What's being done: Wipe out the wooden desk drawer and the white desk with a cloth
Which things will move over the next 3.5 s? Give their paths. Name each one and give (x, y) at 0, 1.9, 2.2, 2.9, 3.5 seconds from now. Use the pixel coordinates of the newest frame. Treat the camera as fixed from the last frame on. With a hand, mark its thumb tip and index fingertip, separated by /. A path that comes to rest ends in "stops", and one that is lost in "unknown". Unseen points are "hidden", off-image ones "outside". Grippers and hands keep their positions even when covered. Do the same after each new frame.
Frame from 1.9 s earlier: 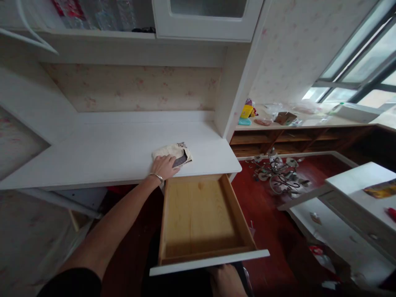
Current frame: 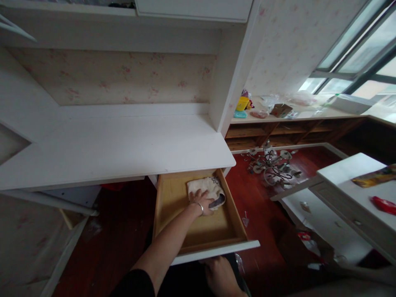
cream patterned cloth: (207, 192) (184, 222) (184, 221) (184, 218) (182, 206)
left hand: (214, 216)/(215, 201) (181, 240)/(185, 237) unknown

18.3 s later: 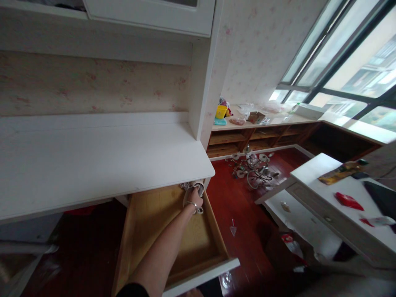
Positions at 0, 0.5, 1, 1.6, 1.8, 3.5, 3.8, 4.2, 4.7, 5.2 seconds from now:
cream patterned cloth: (194, 194) (208, 247) (136, 248) (143, 213) (158, 214) hidden (210, 236) (162, 262) (140, 215) (128, 232)
left hand: (199, 200)/(199, 189) (194, 269)/(203, 260) (148, 244)/(140, 248) (143, 211)/(148, 214) (150, 218)/(156, 205) unknown

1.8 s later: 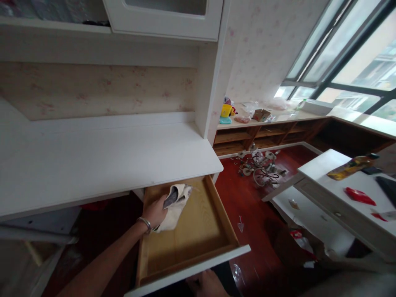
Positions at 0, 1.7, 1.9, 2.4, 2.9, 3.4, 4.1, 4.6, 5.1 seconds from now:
cream patterned cloth: (171, 205) hidden (221, 226) (177, 248) (155, 207) (148, 219) (150, 200) (151, 199) (151, 264)

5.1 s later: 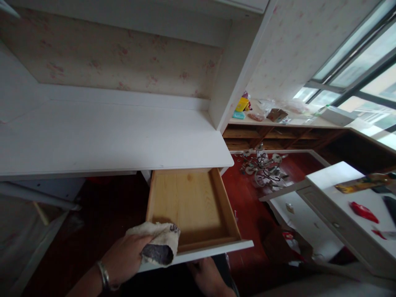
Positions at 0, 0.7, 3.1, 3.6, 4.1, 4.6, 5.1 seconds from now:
cream patterned cloth: (156, 242) (231, 232) (200, 220) (125, 227) (153, 196) (164, 180) (207, 176)
wooden drawer with white front: (189, 214) (190, 216) hidden (185, 183) (180, 175) (181, 169) (181, 169)
left hand: (140, 249)/(155, 243) (229, 245)/(226, 239) (182, 232)/(190, 214) (127, 232)/(124, 229) (160, 195)/(157, 192) (169, 175)/(167, 173) (210, 170)/(212, 169)

